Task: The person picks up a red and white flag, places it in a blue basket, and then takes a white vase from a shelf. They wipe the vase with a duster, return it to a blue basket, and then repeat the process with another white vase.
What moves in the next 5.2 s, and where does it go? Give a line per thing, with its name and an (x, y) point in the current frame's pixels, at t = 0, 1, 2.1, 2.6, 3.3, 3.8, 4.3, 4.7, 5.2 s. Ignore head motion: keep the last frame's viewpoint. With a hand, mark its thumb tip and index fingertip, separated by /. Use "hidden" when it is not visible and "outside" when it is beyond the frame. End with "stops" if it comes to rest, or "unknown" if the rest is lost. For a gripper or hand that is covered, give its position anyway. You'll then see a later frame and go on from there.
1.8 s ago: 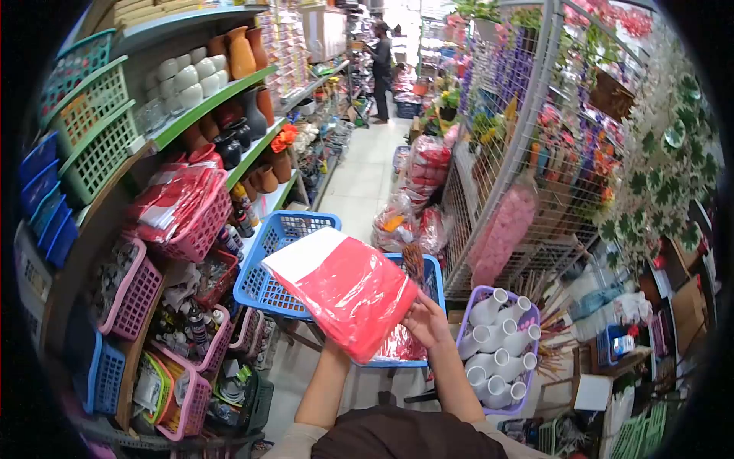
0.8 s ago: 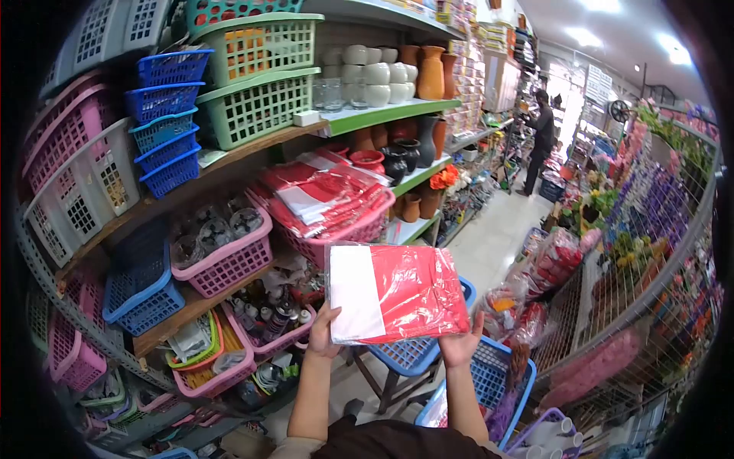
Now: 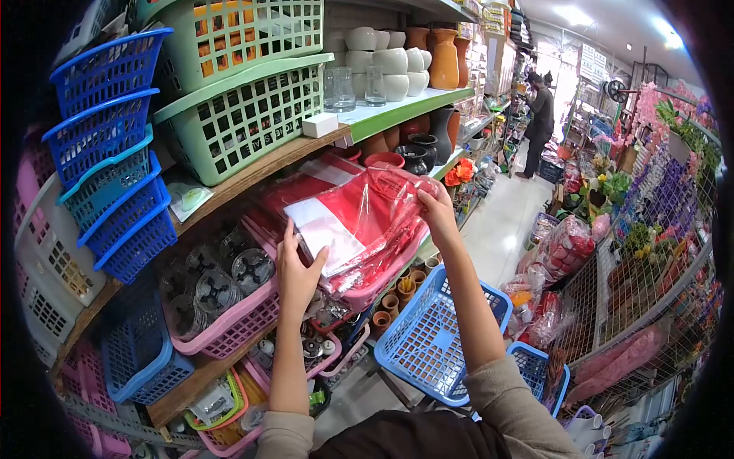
red and white flag in plastic wrap with a handwritten label: (478, 420) (478, 420) (478, 420) (478, 420) (478, 424) (486, 418) (505, 393) (521, 420) hidden
brown and purple feather duster: (557, 398) (557, 398) (557, 398) (557, 398) (558, 404) (557, 407) (577, 401) (618, 384) (625, 396)
left hand: (322, 250)/(289, 221) (331, 258)/(303, 236) (529, 409)/(533, 394) (498, 432)/(505, 415) (493, 428)/(502, 406) (501, 412)/(500, 407) (520, 402)/(517, 386) (540, 433)/(542, 399) unknown
right hand: (419, 191)/(418, 178) (389, 232)/(402, 204) (531, 415)/(547, 399) (528, 446)/(547, 434) (526, 447)/(545, 435) (528, 445)/(544, 435) (542, 440)/(553, 434) (581, 421)/(577, 420) (575, 428)/(580, 424)

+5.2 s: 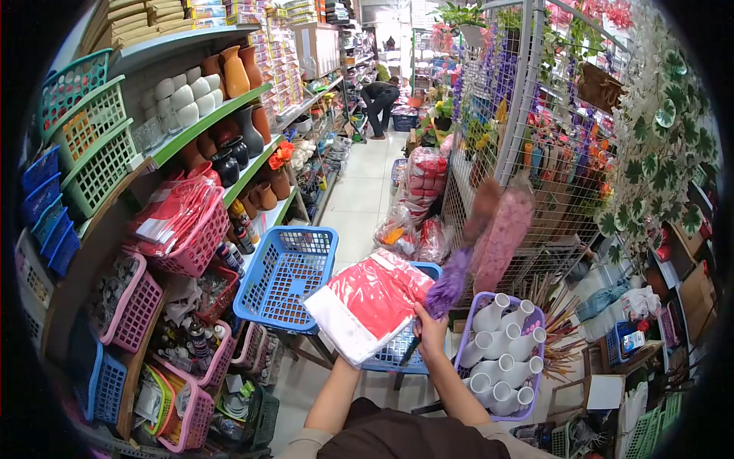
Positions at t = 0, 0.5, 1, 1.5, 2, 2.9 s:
brown and purple feather duster: (463, 252) (397, 291) (401, 283) (408, 281) (394, 285) hidden
right hand: (422, 306)/(431, 302) (441, 349)/(442, 332) (431, 345)/(431, 331) (436, 339)/(438, 327) (421, 340)/(424, 328) (430, 306)/(413, 299)

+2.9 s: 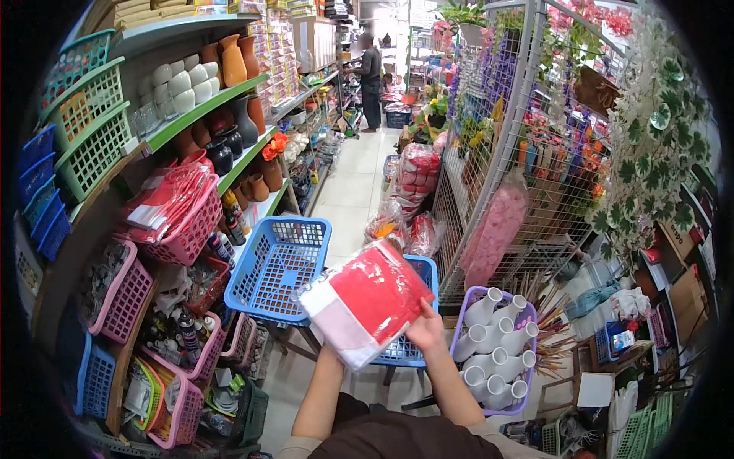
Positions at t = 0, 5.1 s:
red and white flag in plastic wrap with a handwritten label: (365, 303) (352, 313)

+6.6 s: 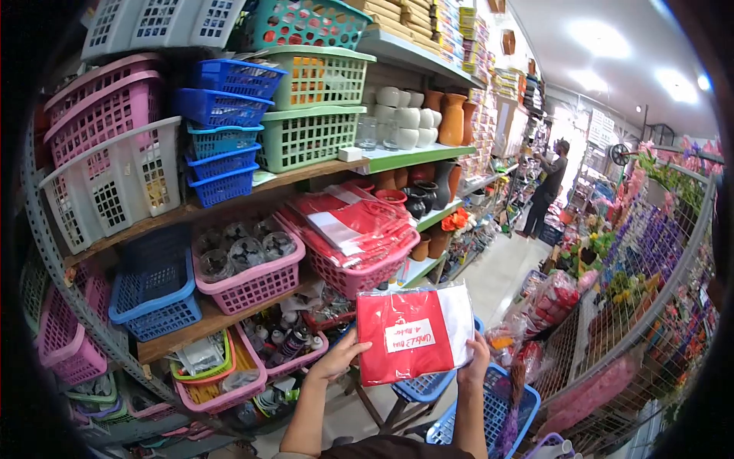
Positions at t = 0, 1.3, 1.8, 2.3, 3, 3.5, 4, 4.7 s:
red and white flag in plastic wrap with a handwritten label: (414, 333) (372, 251) (353, 228) (334, 204) (331, 199) (340, 195) stops
left hand: (370, 344)/(369, 323) (325, 279)/(328, 258) (332, 250)/(320, 226) (329, 222)/(317, 207) (335, 227)/(317, 207) (338, 233)/(331, 224) (392, 302)/(397, 296) (469, 391)/(474, 390)
right hand: (469, 342)/(468, 326) (439, 247)/(438, 236) (403, 211)/(403, 208) (378, 216)/(374, 205) (352, 223)/(347, 212) (353, 232)/(354, 219) (401, 311)/(403, 298) (490, 451)/(508, 443)

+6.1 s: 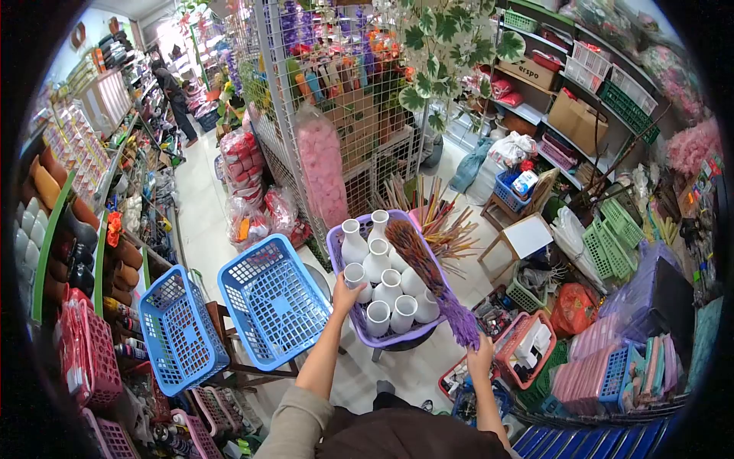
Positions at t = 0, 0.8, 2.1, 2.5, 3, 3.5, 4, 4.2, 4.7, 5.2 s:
brown and purple feather duster: (436, 285) (353, 333) (281, 301) (298, 344) (301, 328) (270, 281) (285, 302) (277, 285) (282, 273) (272, 303)
white vase: (358, 282) (280, 281) (247, 319) (232, 312) (238, 303) (264, 315) (247, 314) (261, 315) (258, 318) (248, 333)
left hand: (365, 285)/(346, 269) (255, 258)/(278, 259) (215, 293)/(240, 288) (205, 297)/(234, 288) (212, 288)/(237, 284) (205, 296)/(232, 273) (210, 285)/(230, 276) (220, 285)/(236, 275) (221, 291)/(245, 280) (215, 311)/(236, 308)
right hand: (469, 346)/(476, 333) (440, 337)/(436, 322) (372, 315)/(362, 298) (376, 323)/(366, 309) (376, 318)/(369, 305) (352, 321)/(347, 300) (364, 319)/(354, 303) (358, 314)/(352, 297) (355, 315)/(347, 298) (323, 339)/(319, 327)

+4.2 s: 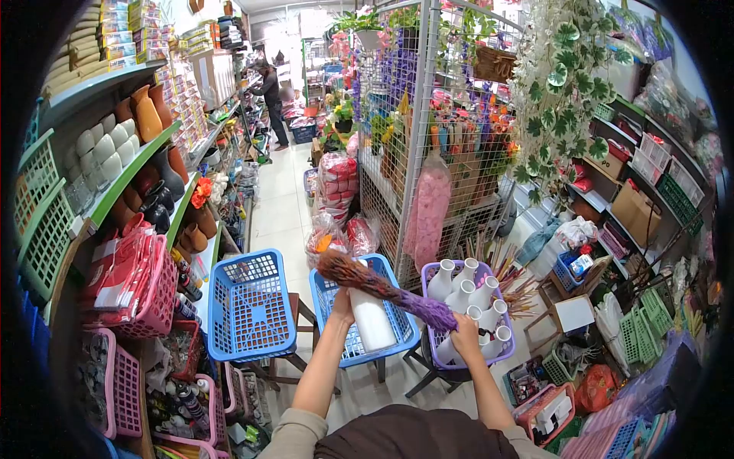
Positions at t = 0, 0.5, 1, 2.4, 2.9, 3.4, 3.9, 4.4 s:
brown and purple feather duster: (390, 291) (395, 283) (367, 309) (364, 306) (364, 306) hidden hidden hidden
white vase: (369, 312) (371, 313) (342, 325) (311, 382) (246, 430) outside hidden hidden
left hand: (346, 275)/(362, 272) (353, 279)/(374, 277) (321, 298)/(341, 301) (294, 382)/(289, 370) (236, 436)/(226, 420) outside unknown
right hand: (454, 330)/(452, 315) (450, 330)/(447, 316) (407, 349)/(406, 338) (312, 387)/(300, 362) (245, 432)/(233, 413) outside unknown

